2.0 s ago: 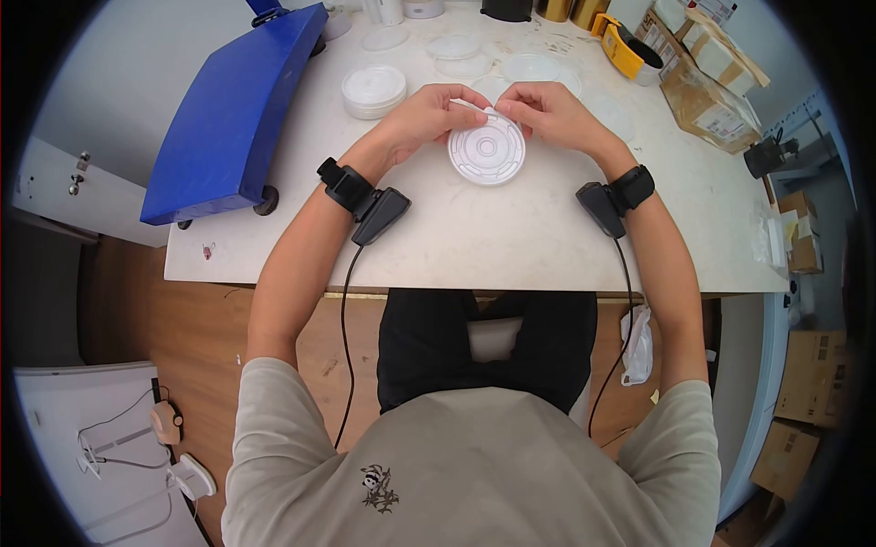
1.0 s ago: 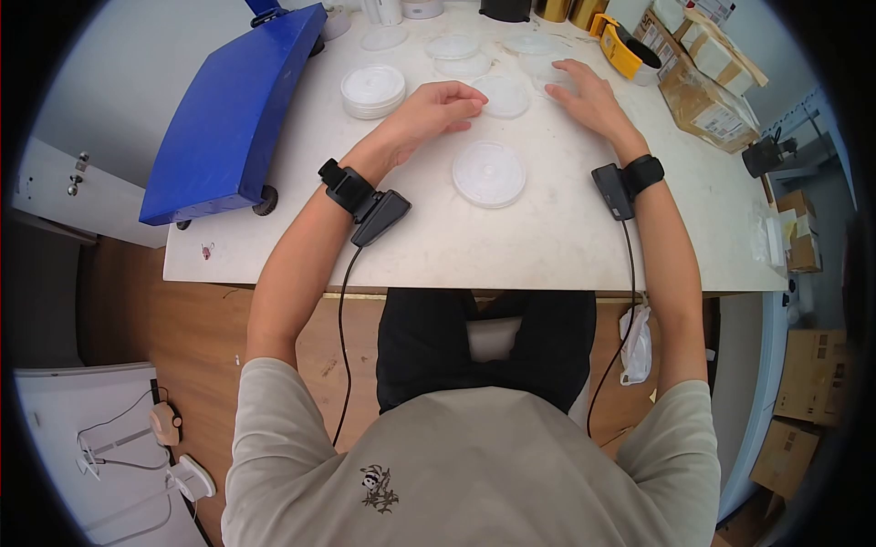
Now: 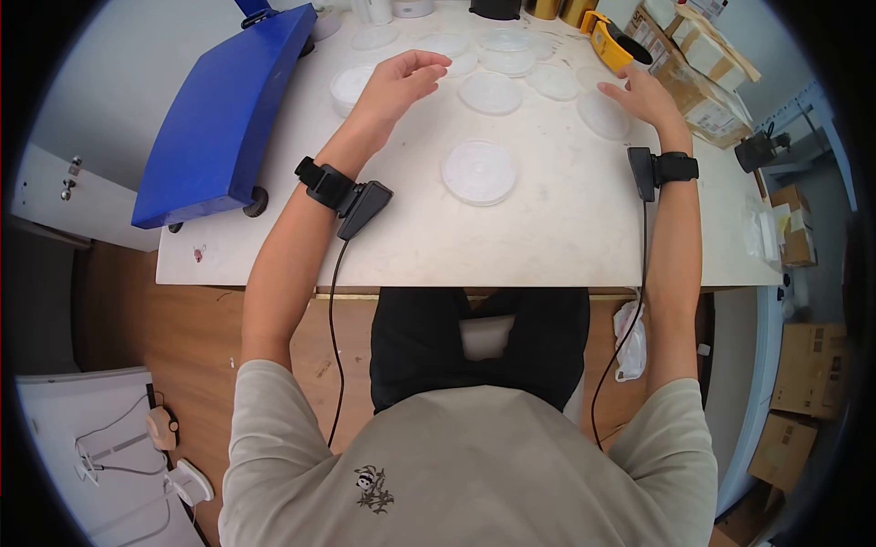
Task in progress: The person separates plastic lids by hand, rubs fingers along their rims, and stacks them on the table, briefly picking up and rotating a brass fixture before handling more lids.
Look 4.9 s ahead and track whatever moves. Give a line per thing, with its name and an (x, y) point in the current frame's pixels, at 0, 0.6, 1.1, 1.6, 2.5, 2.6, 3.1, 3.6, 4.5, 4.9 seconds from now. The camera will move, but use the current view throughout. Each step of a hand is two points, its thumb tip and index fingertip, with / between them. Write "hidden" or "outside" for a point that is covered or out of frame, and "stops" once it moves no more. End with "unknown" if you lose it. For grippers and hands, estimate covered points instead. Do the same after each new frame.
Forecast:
clear round plastic lid: (604, 112) (515, 72) (493, 88) (490, 93) (480, 71) (484, 69) (491, 71) (491, 76) (493, 88) (497, 89)
left hand: (442, 69)/(452, 67) (470, 80)/(478, 82) (471, 84)/(473, 88) (473, 90)/(474, 98) (432, 66)/(439, 71) (433, 70)/(442, 73) (456, 74)/(459, 74) (461, 82)/(459, 88) (468, 92)/(475, 99) (470, 94)/(475, 101)
right hand: (603, 87)/(620, 69) (530, 102)/(526, 43) (497, 121)/(483, 56) (495, 121)/(476, 61) (543, 58)/(550, 33) (528, 63)/(519, 47) unknown

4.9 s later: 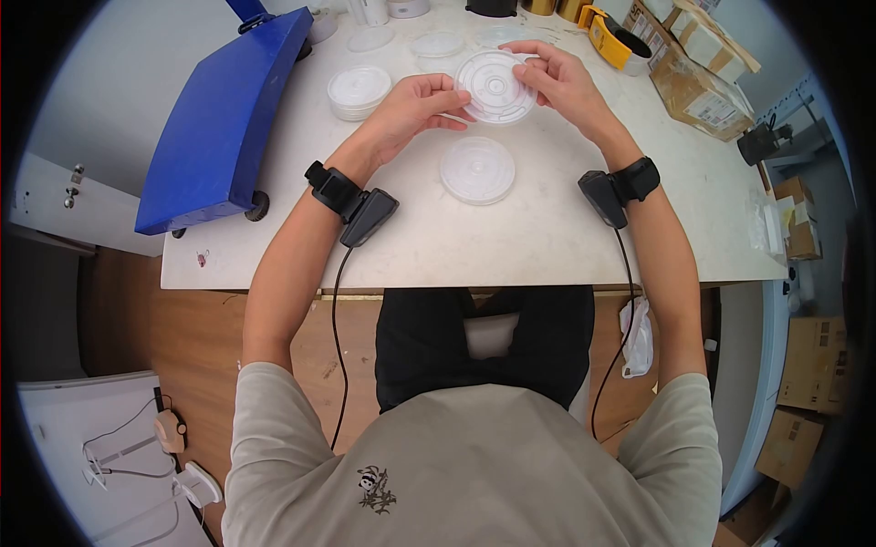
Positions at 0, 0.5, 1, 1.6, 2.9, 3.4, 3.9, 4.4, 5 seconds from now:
clear round plastic lid: (495, 86) (494, 83) (551, 38) hidden hidden hidden hidden hidden hidden
stack of clear plastic lids: (359, 92) (359, 92) (359, 92) (367, 87) (467, 79) (426, 59) (442, 63) (460, 65) (457, 69)
left hand: (468, 92)/(473, 100) (466, 91)/(470, 96) (419, 49)/(426, 46) (394, 111)/(368, 62) (484, 91)/(445, 61) (429, 44)/(437, 36) (446, 57)/(447, 38) (474, 90)/(451, 47) (481, 100)/(441, 46)
right hand: (512, 70)/(501, 52) (515, 66)/(505, 47) (570, 41)/(583, 27) (564, 45)/(580, 27) (482, 110)/(486, 110) (524, 56)/(520, 60) (483, 93)/(482, 85) (481, 112)/(484, 110) (484, 105)/(484, 103)

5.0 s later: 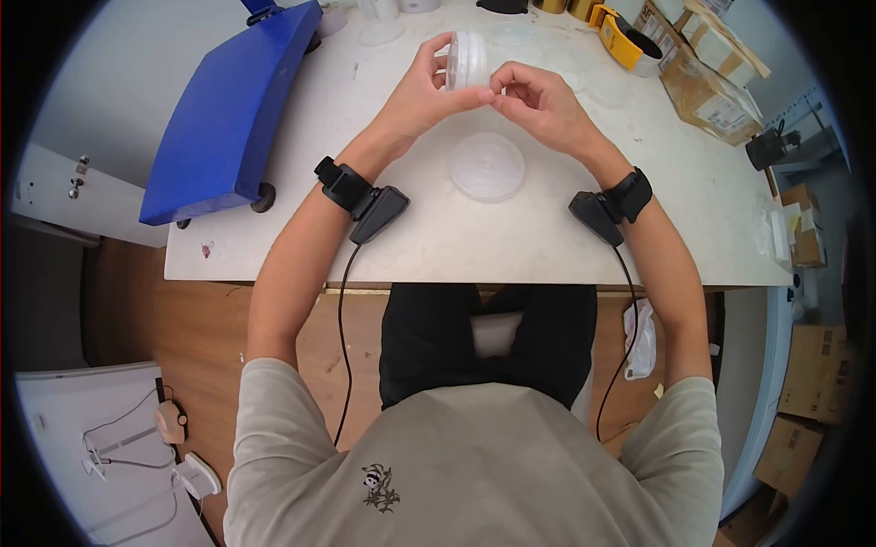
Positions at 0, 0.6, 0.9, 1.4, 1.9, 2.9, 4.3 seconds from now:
stack of clear plastic lids: (467, 63) (470, 66) (473, 68) (470, 65) (472, 67) (436, 50) (468, 67)
clear round plastic lid: hidden hidden hidden hidden hidden (492, 60) (595, 75)
left hand: (490, 96)/(451, 41) (495, 105)/(451, 41) (495, 108)/(455, 42) (494, 98)/(451, 39) (497, 104)/(469, 43) (472, 74)/(445, 27) (493, 97)/(460, 42)
right hand: (493, 101)/(493, 99) (498, 93)/(500, 94) (504, 94)/(506, 95) (496, 100)/(497, 101) (498, 102)/(499, 103) (528, 75)/(525, 78) (488, 108)/(491, 103)

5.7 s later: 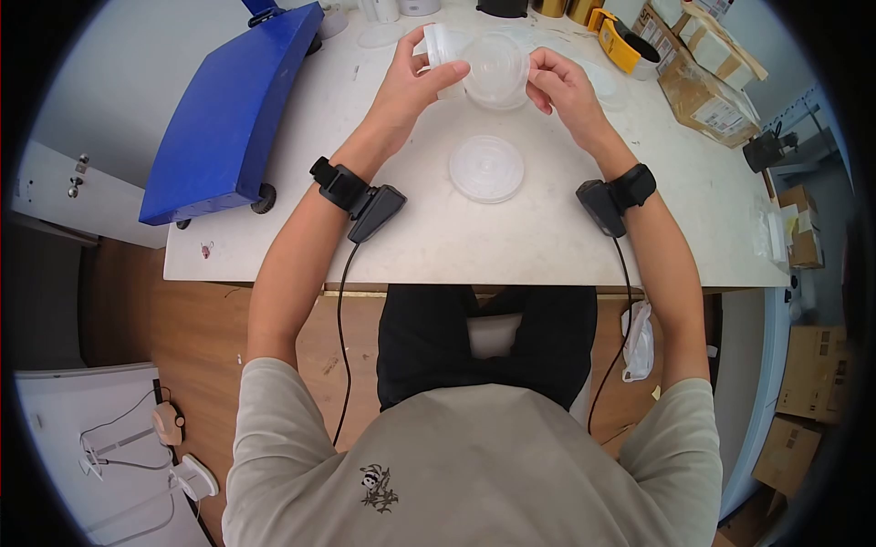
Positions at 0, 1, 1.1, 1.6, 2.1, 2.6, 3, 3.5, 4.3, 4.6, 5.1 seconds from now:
stack of clear plastic lids: (442, 55) (454, 58) (463, 66) (472, 79) (474, 83) (470, 83) (469, 75) (471, 77) (424, 48) (408, 37) (469, 74)
clear round plastic lid: (494, 67) (583, 101) stops
clear round plastic lid: hidden hidden hidden hidden hidden hidden (494, 87) (489, 90) (508, 48) (471, 56) hidden
left hand: (462, 69)/(430, 35) (480, 83)/(443, 40) (488, 94)/(452, 43) (496, 118)/(463, 57) (501, 126)/(467, 59) (500, 127)/(465, 51) (500, 116)/(462, 55) (497, 112)/(466, 50) (448, 51)/(420, 27) (425, 35)/(401, 24) (499, 111)/(461, 48)
right hand: (529, 73)/(529, 81) (610, 37)/(607, 38) (557, 47)/(554, 46) (498, 99)/(497, 99) (501, 100)/(499, 102) (499, 102)/(499, 101) (511, 94)/(508, 97) (496, 109)/(498, 111) (543, 59)/(532, 64) (516, 71)/(498, 68) (497, 86)/(489, 89)

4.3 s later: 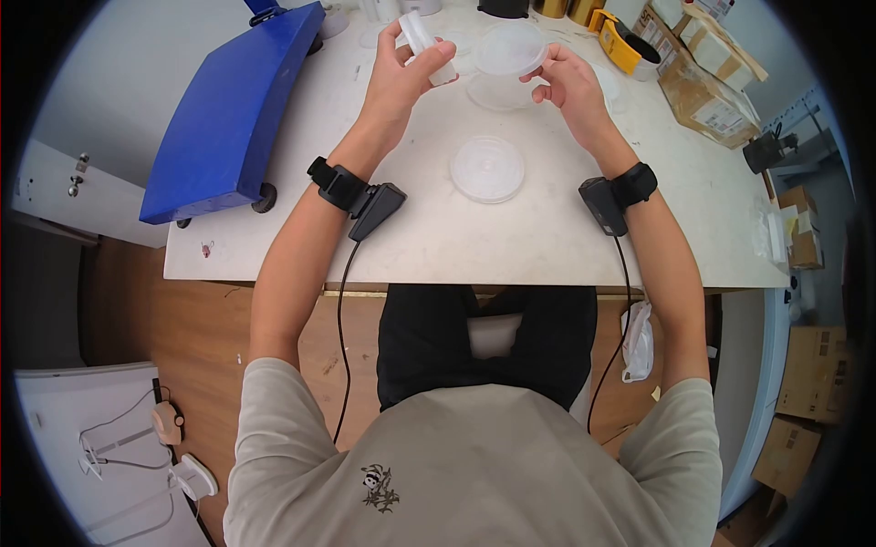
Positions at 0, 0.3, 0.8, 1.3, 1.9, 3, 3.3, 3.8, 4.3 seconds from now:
stack of clear plastic lids: (426, 48) (410, 37) (471, 74) (471, 76) (477, 82) (427, 49) (428, 50) (472, 74) (473, 77)
clear round plastic lid: (509, 48) (472, 56) hidden hidden hidden hidden hidden hidden hidden
clear round plastic lid: hidden hidden hidden hidden hidden (536, 42) (545, 84) hidden hidden
left hand: (450, 50)/(422, 27) (427, 35)/(402, 23) (501, 111)/(462, 48) (502, 116)/(463, 51) (497, 103)/(464, 61) (428, 41)/(434, 35) (428, 39)/(431, 33) (492, 103)/(468, 47) (492, 96)/(461, 51)
right hand: (544, 59)/(533, 64) (517, 71)/(500, 68) (499, 86)/(491, 89) (497, 95)/(495, 94) (498, 92)/(500, 101) (585, 44)/(571, 43) (604, 44)/(606, 39) (491, 89)/(489, 90) (495, 102)/(490, 101)

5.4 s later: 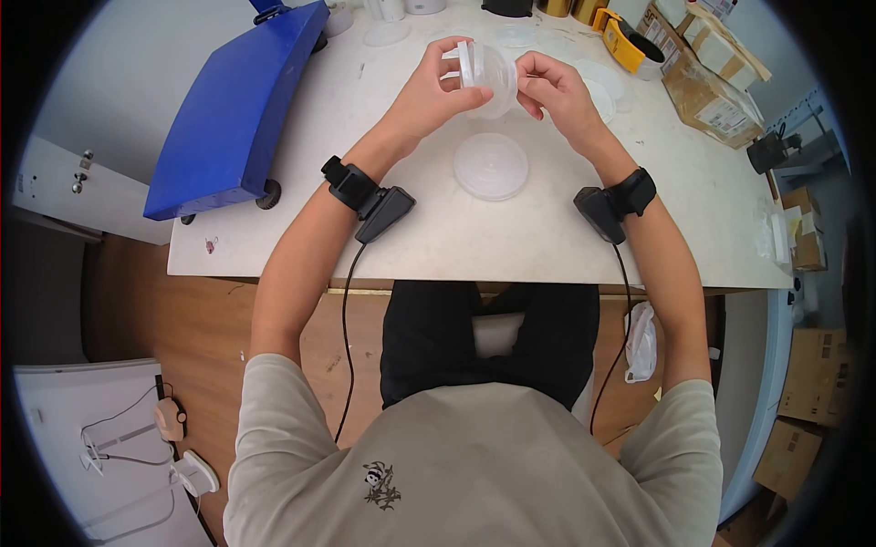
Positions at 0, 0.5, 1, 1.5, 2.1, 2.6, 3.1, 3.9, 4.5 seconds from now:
stack of clear plastic lids: (469, 67) (466, 60) (394, 34) (480, 71) (424, 42) (459, 45) (487, 81) (505, 77) (486, 69)
clear round plastic lid: (497, 79) (492, 76) (450, 103) (450, 103) (450, 103) (450, 103) hidden hidden hidden
clear round plastic lid: hidden hidden hidden hidden (486, 54) (496, 97) hidden hidden hidden
left hand: (493, 95)/(469, 46) (492, 84)/(458, 39) (419, 29)/(378, 25) (501, 104)/(468, 46) (389, 24)/(417, 15) (465, 58)/(445, 14) (493, 87)/(465, 35) (465, 58)/(478, 67) (476, 65)/(488, 68)
right hand: (518, 82)/(515, 88) (518, 80)/(517, 89) (521, 71)/(514, 79) (503, 81)/(502, 85) (523, 77)/(522, 82) (512, 73)/(510, 69) (512, 80)/(515, 82) (533, 56)/(527, 55) (495, 85)/(498, 56)

